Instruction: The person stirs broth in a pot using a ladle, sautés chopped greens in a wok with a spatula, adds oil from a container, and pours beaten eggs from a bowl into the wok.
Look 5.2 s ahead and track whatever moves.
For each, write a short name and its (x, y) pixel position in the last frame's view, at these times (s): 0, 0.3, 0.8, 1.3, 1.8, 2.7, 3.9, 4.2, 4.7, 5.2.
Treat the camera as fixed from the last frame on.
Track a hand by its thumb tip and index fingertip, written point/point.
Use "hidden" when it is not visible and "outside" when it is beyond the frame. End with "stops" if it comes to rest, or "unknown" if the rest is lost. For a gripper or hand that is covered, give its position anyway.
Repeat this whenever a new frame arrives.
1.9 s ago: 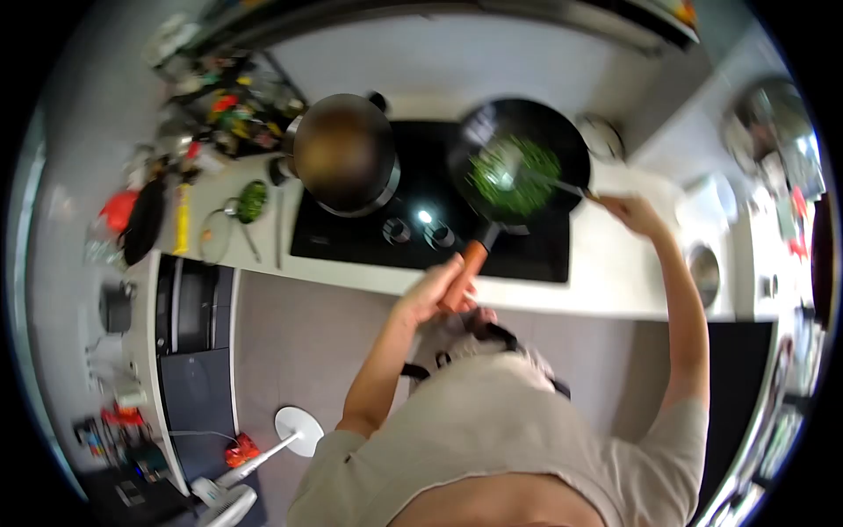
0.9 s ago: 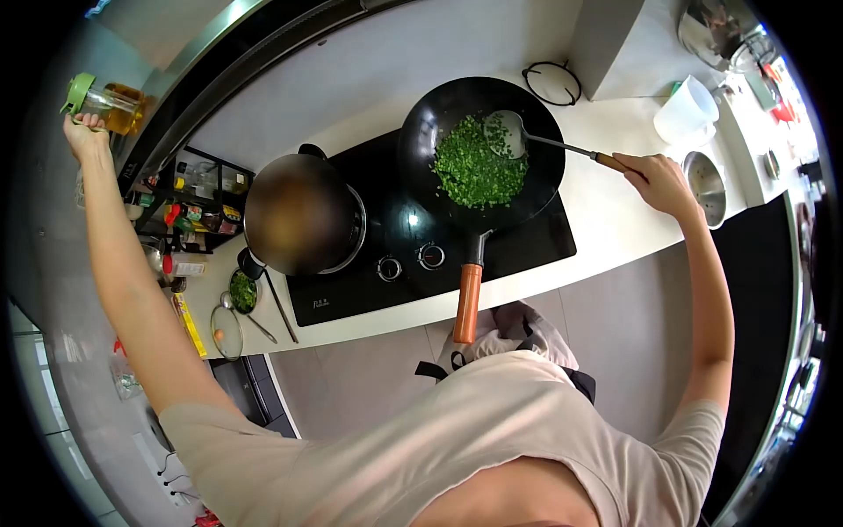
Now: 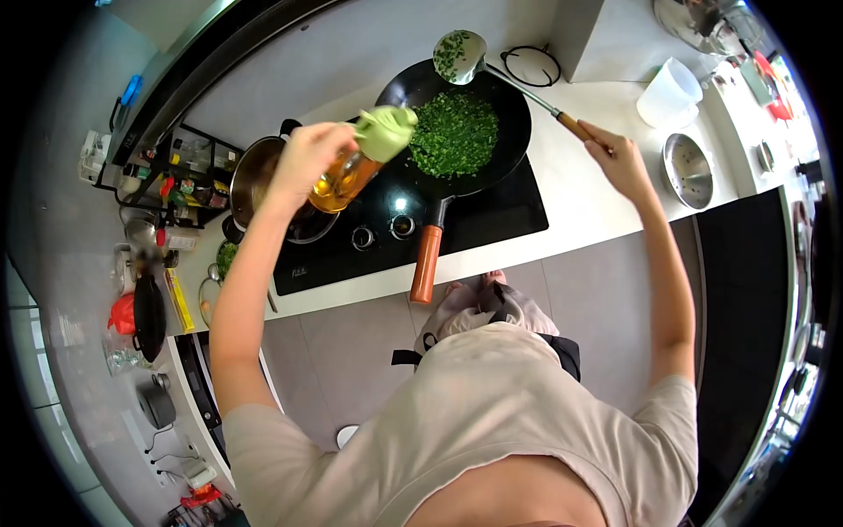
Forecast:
metal spatula with wooden handle: (527, 94) (547, 105) (554, 114) (543, 117) (541, 117) (511, 122) (487, 164) (501, 142) (535, 138) (521, 131)
oil dispenser with green lid: (358, 161) (420, 172) (438, 106) (359, 165) (399, 115) (77, 102) (119, 73) stops
left hand: (347, 130)/(349, 149) (440, 151)/(426, 157) (455, 75)/(444, 86) (382, 126)/(368, 140) (364, 92)/(379, 104) unknown
right hand: (588, 144)/(583, 123) (594, 170)/(589, 151) (594, 180)/(588, 162) (585, 183)/(580, 165) (585, 188)/(582, 169) (558, 183)/(554, 154) (525, 219)/(518, 192) (541, 188)/(535, 163) (591, 169)/(575, 148) (570, 161)/(552, 137)

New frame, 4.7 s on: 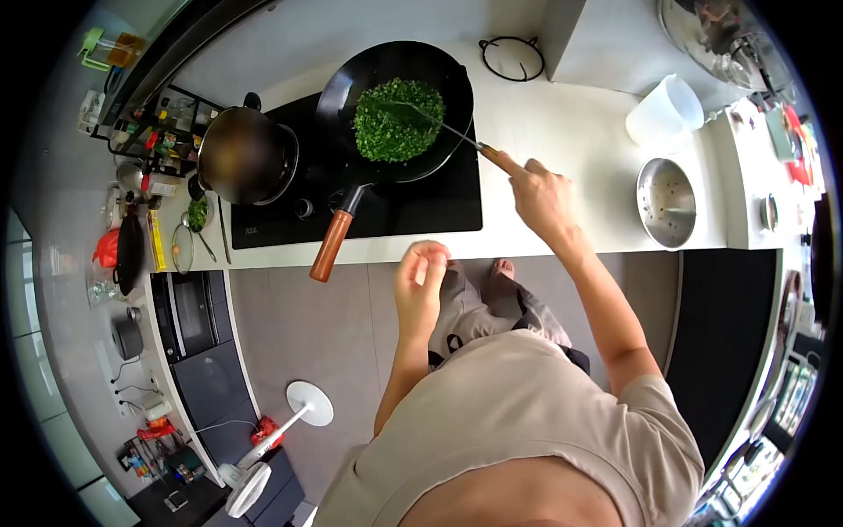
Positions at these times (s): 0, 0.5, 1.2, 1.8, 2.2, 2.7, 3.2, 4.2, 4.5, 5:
metal spatula with wooden handle: (458, 134) (451, 125) (461, 146) (461, 146) (461, 146) (435, 134) (451, 127) (426, 151) (423, 130) (470, 128)
small steel egg bowl: (769, 212) (769, 212) (769, 212) (774, 208) (643, 191) (343, 184) (356, 128) (337, 101) (336, 89) (373, 76)
left hand: (440, 253)/(443, 253) (478, 216)/(482, 218) (710, 163)/(710, 165) (709, 198)/(706, 193) (625, 223)/(609, 214) (314, 211)/(314, 221) (330, 141)/(322, 154) (313, 108)/(305, 121) (313, 96)/(306, 108) (349, 78)/(342, 88)
right hand: (515, 177)/(500, 151) (499, 164)/(483, 136) (770, 220)/(765, 224) (775, 227)/(772, 226) (669, 207)/(660, 196) (481, 171)/(475, 139) (497, 178)/(486, 175) (468, 170)/(455, 176) (458, 149)/(444, 154) (504, 156)/(491, 160)

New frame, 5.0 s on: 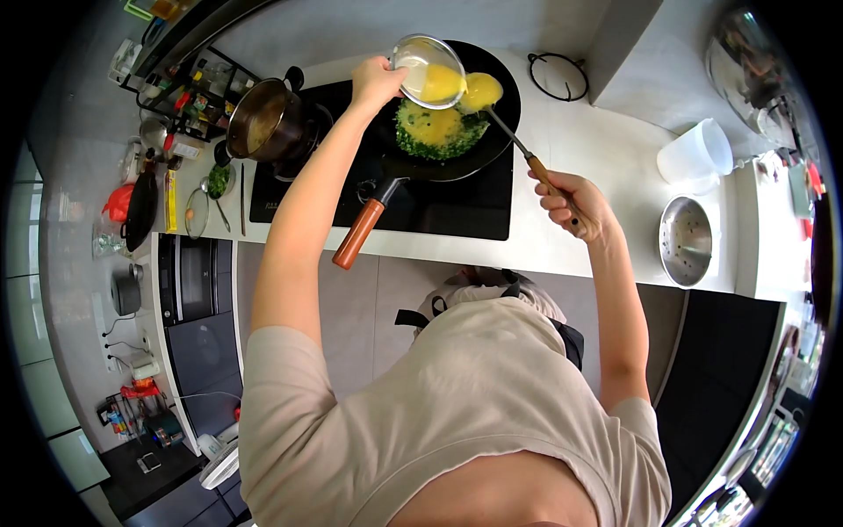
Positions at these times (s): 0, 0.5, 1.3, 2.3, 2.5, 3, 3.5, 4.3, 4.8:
metal spatula with wooden handle: (516, 141) (482, 170) (500, 118) (508, 157) (509, 137) (518, 131) (539, 110) (494, 109) (487, 61)
small steel egg bowl: (428, 72) (394, 115) (414, 71) (408, 106) (394, 91) (370, 105) (509, 186) (586, 207) (586, 206)
left hand: (403, 70)/(395, 79) (372, 112)/(355, 122) (392, 77)/(381, 83) (373, 133)/(366, 128) (365, 127)/(355, 126) (360, 128)/(363, 135) (489, 211)/(491, 209) (568, 220)/(559, 225) (448, 231)/(453, 235)
right hand: (548, 174)/(535, 176) (526, 202)/(514, 207) (530, 150)/(527, 160) (551, 215)/(547, 219) (553, 205)/(547, 188) (556, 200)/(554, 176) (579, 174)/(569, 176) (555, 114)/(552, 119) (545, 72)/(540, 77)

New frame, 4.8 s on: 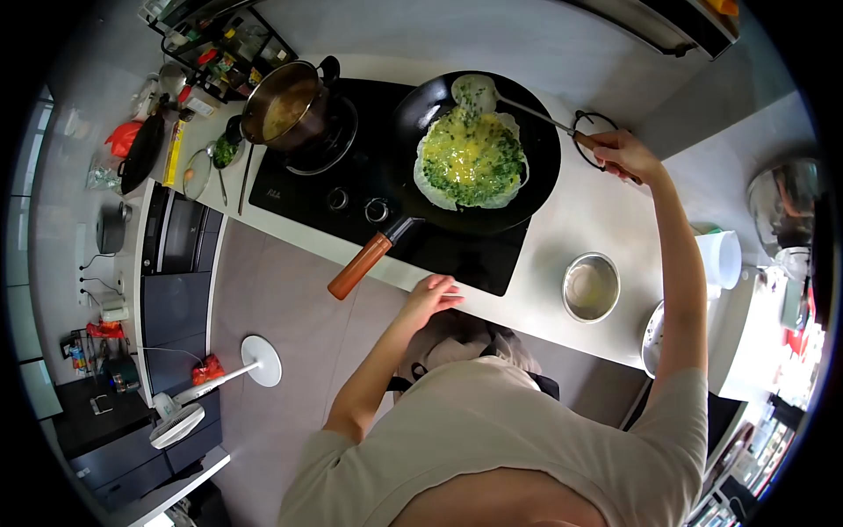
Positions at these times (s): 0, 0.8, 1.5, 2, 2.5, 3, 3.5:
black wok with wooden handle: (476, 153) (455, 161) (432, 165) (443, 149) (462, 142) (464, 160) (464, 162)
metal spatula with wooden handle: (540, 116) (543, 197) (505, 223) (510, 209) (512, 208) (525, 219) (501, 232)
left hand: (450, 279)/(452, 282) (352, 265)/(371, 260) (335, 267)/(345, 257) (361, 276)/(371, 257) (372, 266)/(383, 243) (362, 276)/(375, 260) (365, 278)/(377, 262)
right hand: (597, 153)/(589, 155) (545, 284)/(552, 261) (497, 302)/(510, 282) (504, 289)/(516, 270) (506, 283)/(520, 266) (518, 297)/(532, 279) (496, 296)/(512, 278)

